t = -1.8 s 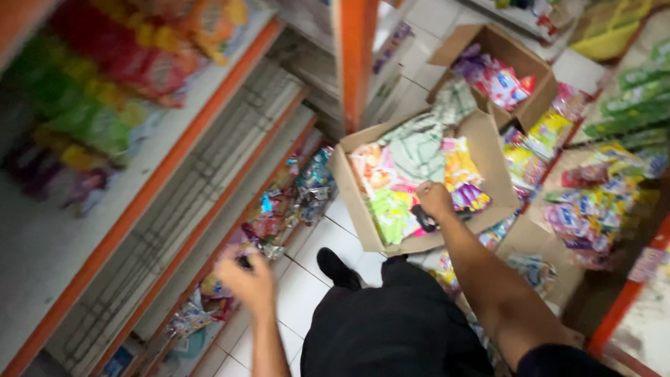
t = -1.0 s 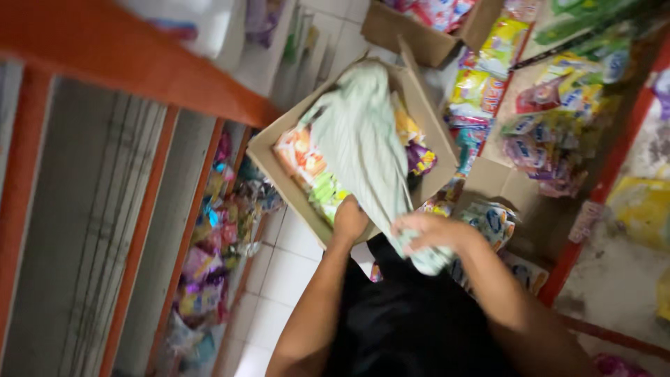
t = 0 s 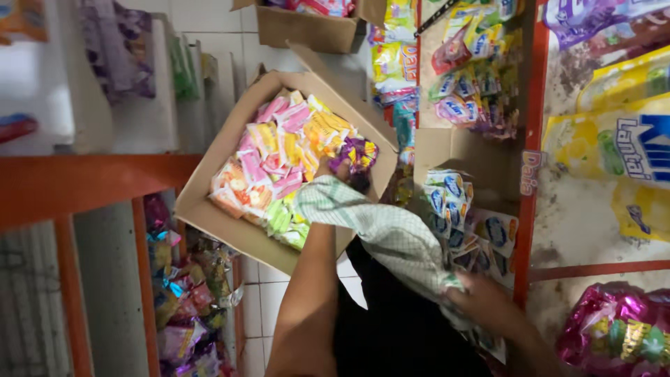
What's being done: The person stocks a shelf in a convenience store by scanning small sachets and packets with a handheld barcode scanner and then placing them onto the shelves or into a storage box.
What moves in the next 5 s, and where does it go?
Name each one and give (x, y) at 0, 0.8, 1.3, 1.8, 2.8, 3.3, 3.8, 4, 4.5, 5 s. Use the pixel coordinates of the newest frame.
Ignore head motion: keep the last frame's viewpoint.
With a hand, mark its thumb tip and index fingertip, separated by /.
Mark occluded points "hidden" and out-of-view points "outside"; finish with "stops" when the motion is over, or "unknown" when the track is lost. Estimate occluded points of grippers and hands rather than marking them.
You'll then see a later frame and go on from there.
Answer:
green and white checked cloth: (393, 236) (342, 227) (327, 228) (302, 258) (290, 148) stops
black handheld barcode scanner: (359, 183) (359, 183) (359, 183) (359, 183) (349, 190) (323, 218) (317, 227) (342, 204) (342, 181) (342, 181)
purple Jelito packet: (343, 162) hidden hidden (271, 230) (261, 252) (255, 258) (256, 266) (254, 288) (209, 359) outside
left hand: (347, 164)/(338, 161) (293, 239)/(308, 225) (277, 237)/(297, 209) (233, 247)/(259, 210) (237, 278)/(252, 258) (231, 282)/(256, 272) (234, 294)/(247, 279) (236, 311)/(236, 295) (190, 366)/(199, 354) outside
right hand: (446, 295)/(449, 291) (331, 176)/(329, 190) (296, 203)/(293, 196) (312, 274)/(290, 263) (368, 193)/(359, 174) (364, 238)/(353, 234) (352, 250)/(344, 240) (357, 221)/(351, 204) (261, 298)/(255, 289) outside

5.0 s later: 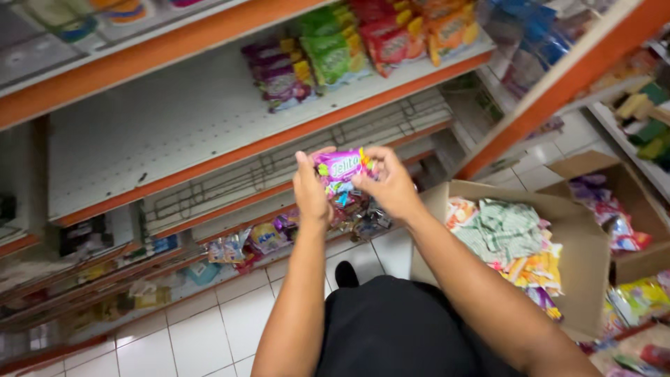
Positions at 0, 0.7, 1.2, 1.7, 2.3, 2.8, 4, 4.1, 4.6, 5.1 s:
green and white checked cloth: (500, 230) (500, 230) (500, 230) (500, 230) (500, 230) (500, 230) (499, 229) (495, 238) (484, 241) (465, 262)
purple Jelito packet: (343, 170) (294, 70) (290, 90) stops
purple Jelito packet: hidden hidden hidden hidden (539, 288) (501, 257) (502, 246) (499, 246) (493, 236) (488, 228)
left hand: (299, 152)/(333, 149) (301, 95)/(270, 70) (296, 90)/(262, 76) unknown
right hand: (353, 180)/(360, 154) (318, 91)/(322, 76) (383, 173)/(387, 166) (527, 283)/(524, 284) (522, 286)/(536, 292) (507, 276)/(510, 266) (517, 226)/(517, 222) (522, 224)/(508, 223) (512, 242)/(496, 237) (480, 247)/(474, 253)

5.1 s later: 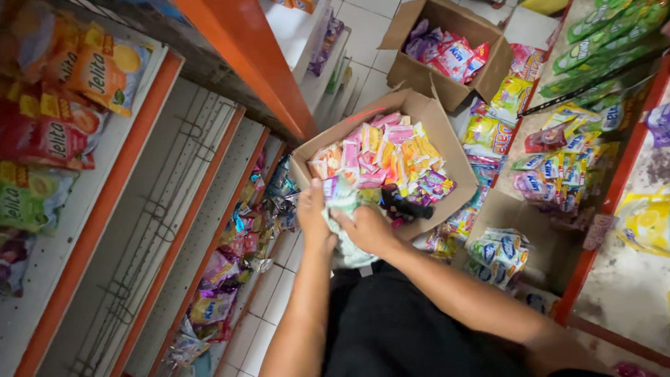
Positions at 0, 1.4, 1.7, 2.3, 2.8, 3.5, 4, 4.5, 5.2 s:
green and white checked cloth: (349, 222) (370, 140) stops
black handheld barcode scanner: (404, 204) (403, 177) (394, 184) (415, 193) stops
purple Jelito packet: (331, 188) (363, 177) (354, 190) (306, 221) (152, 256) (33, 225) (23, 229) hidden hidden
left hand: (310, 185)/(320, 189) (347, 168)/(345, 171) (337, 183)/(337, 186) (272, 220)/(287, 197) (144, 275)/(141, 266) (65, 237)/(23, 246) (55, 246)/(21, 256) (324, 242)/(314, 237) (371, 220)/(365, 219)
right hand: (334, 213)/(342, 216) (425, 197)/(407, 182) (418, 201)/(403, 189) (361, 203)/(356, 208) (174, 246)/(158, 220) (65, 216)/(21, 184) (170, 213)/(166, 197) (417, 180)/(426, 177) (420, 179)/(436, 169)

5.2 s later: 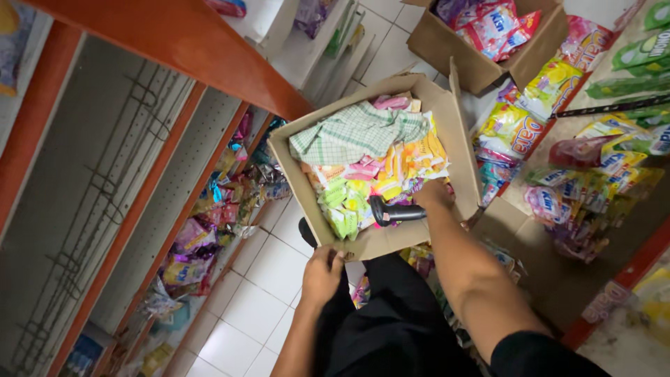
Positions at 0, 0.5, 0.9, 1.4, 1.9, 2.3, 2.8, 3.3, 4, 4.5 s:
green and white checked cloth: (356, 133) (356, 133) (359, 135) (368, 203) (319, 227) (273, 263) (259, 300) (249, 293) (354, 138) (354, 138)
purple Jelito packet: hidden (386, 216) (344, 247) (341, 238) (302, 243) (259, 251) (235, 266) (215, 254) (291, 268) (295, 255)
left hand: (341, 254)/(336, 249) (366, 230)/(357, 226) (326, 232)/(337, 236) (321, 231)/(333, 222) (292, 241)/(309, 228) (239, 249)/(269, 236) (216, 248)/(245, 247) (195, 235)/(225, 234) (265, 250)/(291, 242) (270, 246)/(291, 241)
right hand: (412, 195)/(434, 184) (395, 220)/(393, 206) (372, 156)/(382, 125) (372, 211)/(378, 202) (314, 216)/(321, 215) (267, 295)/(281, 266) (242, 307)/(250, 291) (239, 325)/(242, 303) (381, 222)/(391, 209) (393, 230)/(396, 215)

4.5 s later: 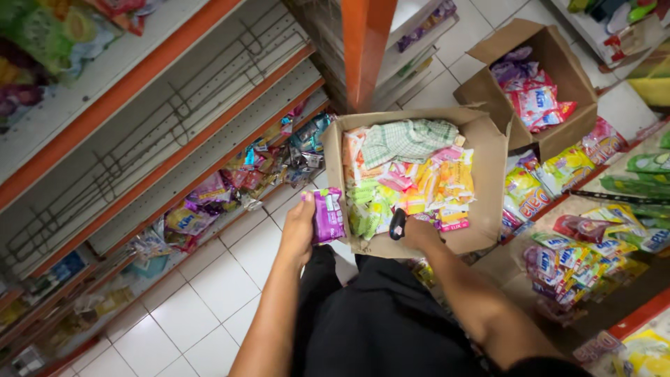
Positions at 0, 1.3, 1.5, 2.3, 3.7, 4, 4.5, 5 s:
purple Jelito packet: (328, 215) (213, 248) (199, 232) outside hidden hidden hidden hidden
left hand: (311, 197)/(328, 201) (201, 219)/(219, 195) (192, 208)/(201, 176) outside (360, 232)/(355, 227) (371, 242)/(365, 239) (374, 222)/(366, 208) (358, 208)/(359, 205)
right hand: (403, 238)/(409, 226) (314, 222)/(313, 226) (251, 219)/(248, 212) (18, 58)/(7, 15) (410, 238)/(415, 225) (408, 226)/(408, 225) (424, 204)/(423, 201) (397, 159)/(402, 149)

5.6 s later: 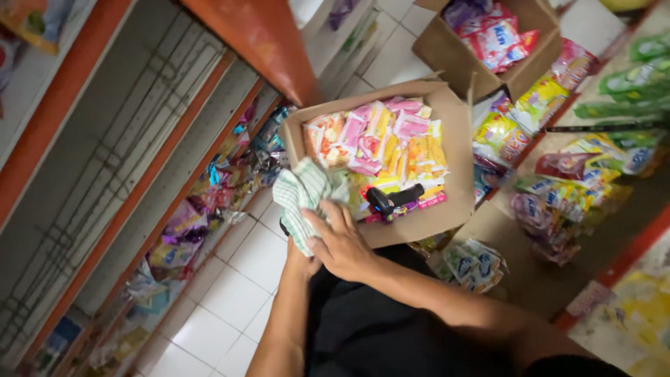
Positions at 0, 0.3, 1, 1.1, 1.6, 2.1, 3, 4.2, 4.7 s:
green and white checked cloth: (306, 199) (295, 181) (303, 205) (301, 239) (332, 184) (348, 156) stops
purple Jelito packet: (319, 230) (313, 231) (277, 208) (271, 212) (241, 233) (111, 242) outside hidden hidden
left hand: (309, 211)/(319, 202) (289, 215)/(316, 206) (267, 210)/(267, 195) (257, 202)/(261, 187) (204, 221)/(234, 203) (97, 261)/(96, 247) outside (317, 252)/(312, 247) (330, 244)/(326, 241)
right hand: (313, 236)/(310, 209) (311, 184)/(317, 176) (302, 237)/(299, 226) (291, 259)/(292, 247) (340, 191)/(351, 170) (138, 248)/(130, 220) outside (391, 187)/(392, 185) (379, 172)/(379, 167)

